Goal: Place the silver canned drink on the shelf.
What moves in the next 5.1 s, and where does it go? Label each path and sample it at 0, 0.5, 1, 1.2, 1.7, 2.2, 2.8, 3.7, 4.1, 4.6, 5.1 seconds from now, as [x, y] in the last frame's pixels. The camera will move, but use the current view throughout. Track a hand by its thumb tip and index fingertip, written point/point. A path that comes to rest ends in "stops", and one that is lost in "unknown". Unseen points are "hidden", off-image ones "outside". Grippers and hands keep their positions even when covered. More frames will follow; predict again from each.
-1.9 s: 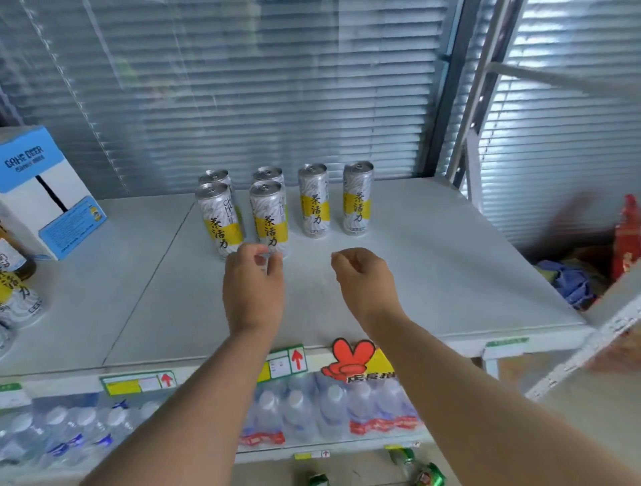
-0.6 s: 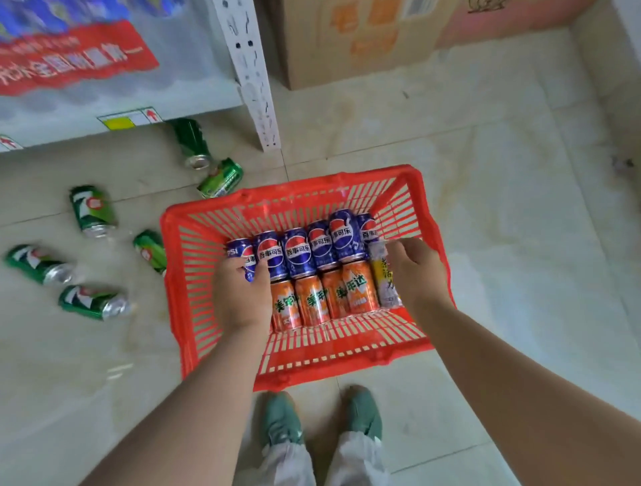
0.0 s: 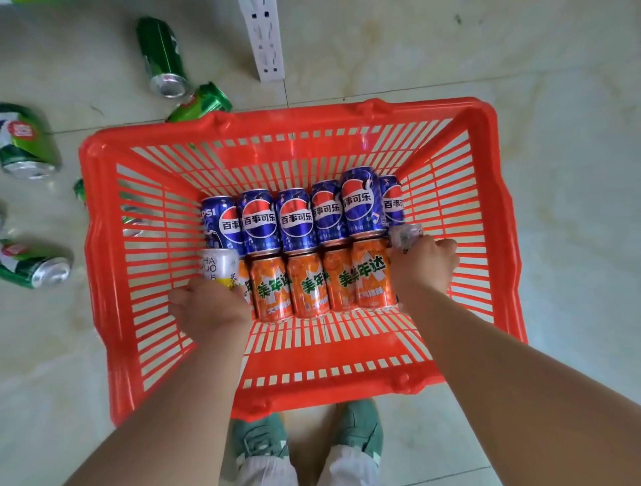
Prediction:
silver can with yellow band: [220, 273] [257, 261] [32, 164] hidden hidden hidden hidden hidden hidden hidden hidden
silver can with yellow band: [407, 251] [405, 265] [459, 176] hidden hidden hidden hidden hidden hidden hidden hidden
left hand: [241, 283]/[197, 288] [281, 265]/[250, 264] [176, 158]/[119, 162] unknown
right hand: [402, 244]/[423, 244] [392, 252]/[418, 251] [420, 162]/[478, 138] unknown

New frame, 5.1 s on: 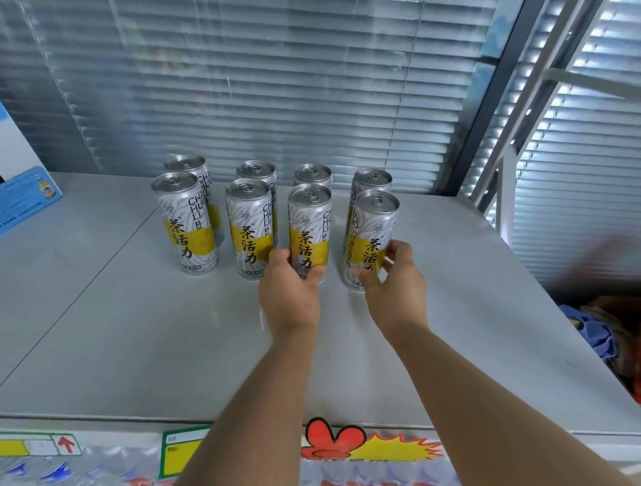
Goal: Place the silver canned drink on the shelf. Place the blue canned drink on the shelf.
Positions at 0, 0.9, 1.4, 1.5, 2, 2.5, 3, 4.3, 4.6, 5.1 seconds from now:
left hand: [323, 263]/[296, 254] [324, 262]/[295, 254] [324, 264]/[292, 253] [320, 266]/[285, 256] [328, 291]/[312, 288] outside outside outside outside outside
right hand: [359, 266]/[379, 241] [363, 266]/[382, 237] [361, 262]/[399, 237] [367, 264]/[399, 248] [450, 298]/[427, 313] outside outside outside outside outside

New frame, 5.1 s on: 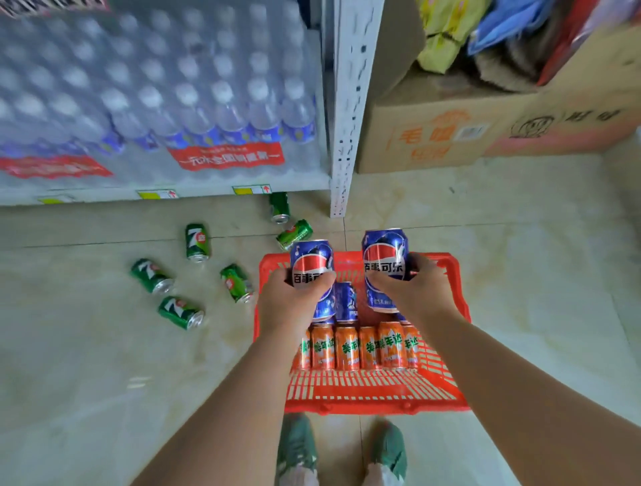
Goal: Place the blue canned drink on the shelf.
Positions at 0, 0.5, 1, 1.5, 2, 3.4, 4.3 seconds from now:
blue Pepsi can: [314, 278] [44, 196] hidden outside outside outside outside
blue Pepsi can: [386, 270] [248, 167] hidden hidden outside outside outside
left hand: [333, 271]/[317, 276] [70, 175]/[68, 199] unknown
right hand: [368, 271]/[385, 266] [223, 182]/[259, 162] outside outside outside outside outside

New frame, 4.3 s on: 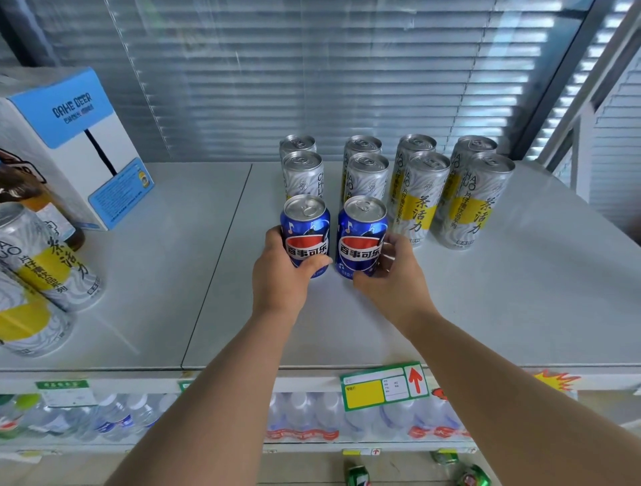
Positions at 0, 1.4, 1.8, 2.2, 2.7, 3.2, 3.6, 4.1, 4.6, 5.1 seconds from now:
blue Pepsi can: [306, 235] [306, 223] stops
left hand: [328, 258]/[294, 232] [632, 483]/[571, 450] outside outside outside outside outside outside outside outside
right hand: [349, 275]/[374, 234] outside outside outside outside outside outside outside outside outside

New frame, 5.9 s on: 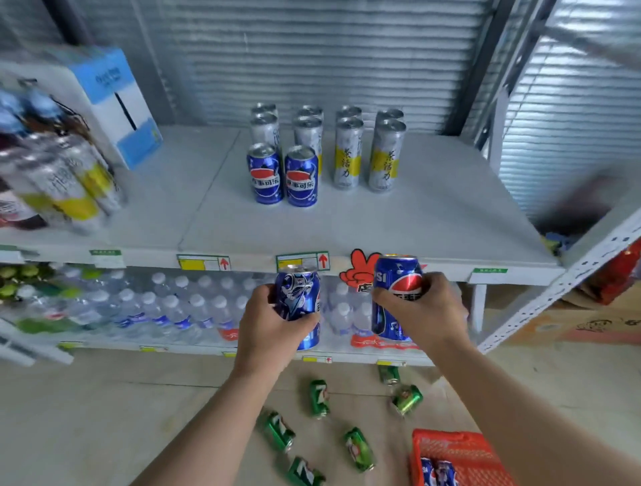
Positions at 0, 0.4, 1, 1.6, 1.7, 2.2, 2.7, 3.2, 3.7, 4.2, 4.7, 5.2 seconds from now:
blue Pepsi can: [298, 307] [248, 206] [251, 197] [255, 192] stops
blue Pepsi can: [397, 297] [338, 226] [315, 197] [308, 205] [310, 207] [296, 205] [300, 196] stops
left hand: [318, 314]/[290, 292] [267, 219]/[252, 196] [251, 218]/[247, 181] [259, 205]/[249, 181] [264, 208]/[252, 182] [265, 211]/[246, 190] [265, 210]/[247, 189] [264, 207]/[247, 186] [264, 207]/[246, 186] [263, 205]/[247, 183] [261, 209]/[238, 178] [243, 211]/[235, 202]
right hand: [374, 291]/[407, 285] [319, 220]/[353, 214] [299, 192]/[330, 185] [294, 201]/[328, 194] [295, 203]/[329, 196] [281, 225]/[314, 196] [297, 219]/[313, 192] [296, 217]/[309, 190] [296, 216]/[308, 190] [295, 216]/[307, 196] [306, 219]/[326, 195] [335, 218]/[337, 210]

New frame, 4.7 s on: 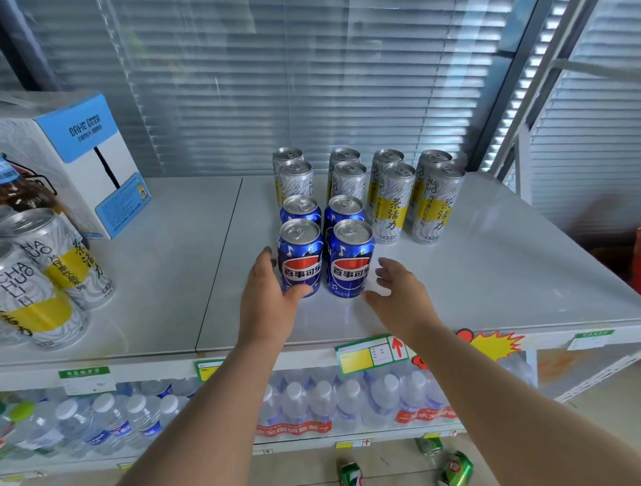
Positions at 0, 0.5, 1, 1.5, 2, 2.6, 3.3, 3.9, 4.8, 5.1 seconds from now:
blue Pepsi can: hidden hidden outside outside outside outside outside outside outside [415, 409]
left hand: [305, 284]/[270, 245] [305, 302]/[289, 288] outside outside outside outside outside outside outside/[585, 471] [439, 413]/[414, 400]
right hand: [364, 291]/[380, 256] [440, 302]/[430, 288] outside outside outside outside outside outside outside outside

